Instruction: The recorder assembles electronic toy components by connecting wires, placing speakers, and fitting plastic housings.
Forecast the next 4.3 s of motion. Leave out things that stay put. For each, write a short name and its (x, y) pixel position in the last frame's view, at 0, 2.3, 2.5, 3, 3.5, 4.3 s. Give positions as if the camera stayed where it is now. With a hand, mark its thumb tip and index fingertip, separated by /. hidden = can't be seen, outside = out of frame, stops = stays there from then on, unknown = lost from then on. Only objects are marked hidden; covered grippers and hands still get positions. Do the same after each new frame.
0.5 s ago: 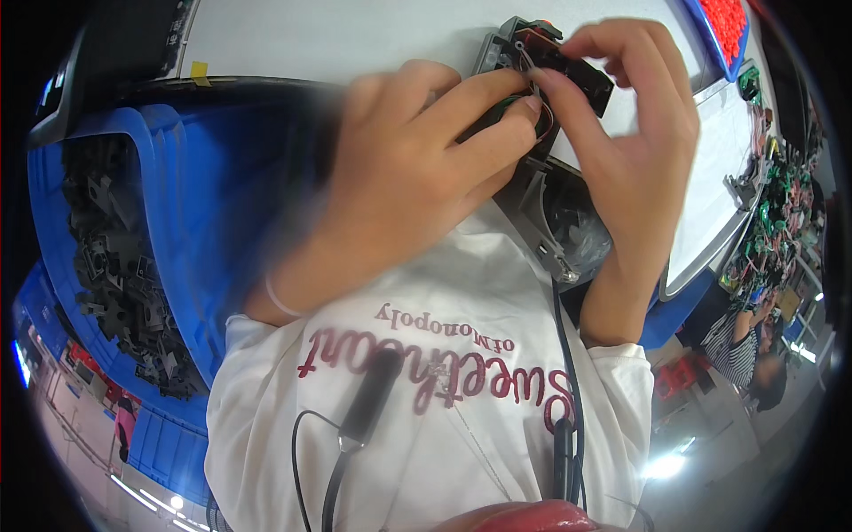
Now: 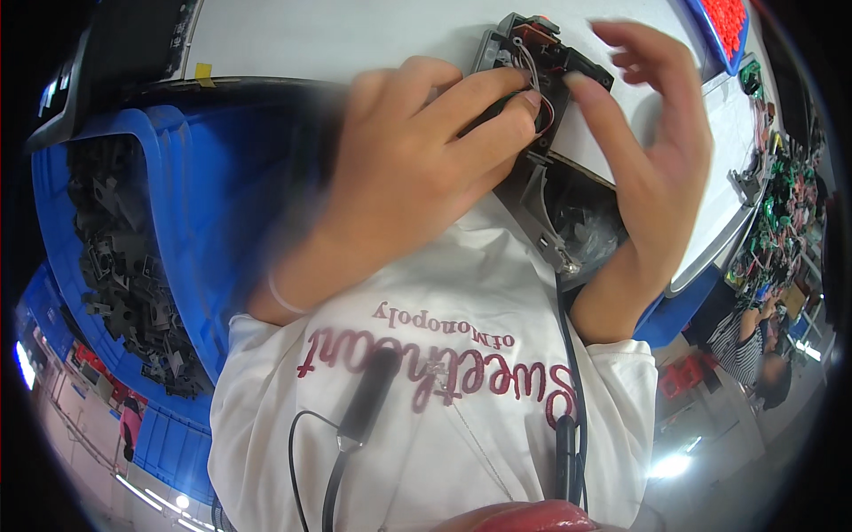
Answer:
dark grey toy housing with wires: (526, 113) (509, 43) (418, 24) outside (327, 0) (368, 22)
clear plastic bag: hidden (600, 335) (613, 359) (585, 328) stops
left hand: (505, 136)/(535, 106) (511, 56)/(514, 25) (418, 23)/outside outside (321, 7)/outside (371, 24)/outside
right hand: (595, 93)/(613, 49) (589, 422)/(593, 418) (616, 430)/(621, 425) (622, 306)/(614, 311) (573, 196)/(595, 209) (568, 190)/(575, 187)

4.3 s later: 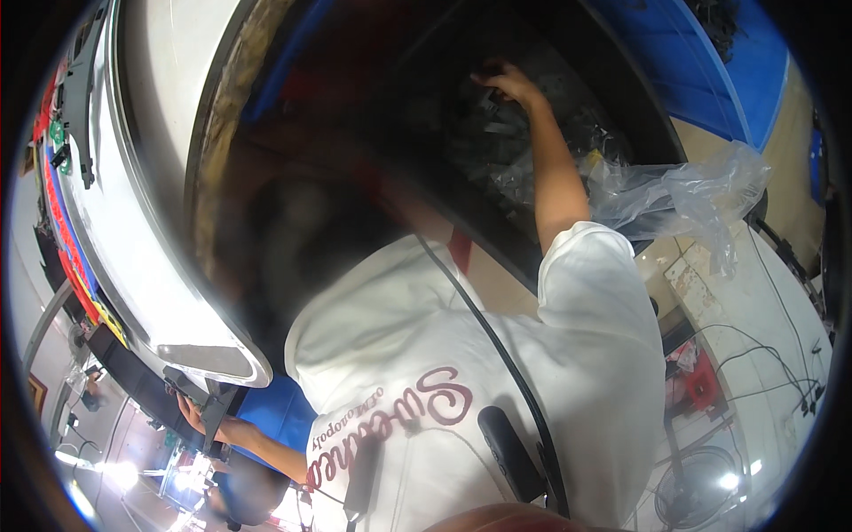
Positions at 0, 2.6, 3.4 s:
small dark plastic part: (490, 70) (535, 122) hidden
right hand: (470, 85)/(486, 57) (520, 131)/(528, 99) (464, 164)/(464, 120)

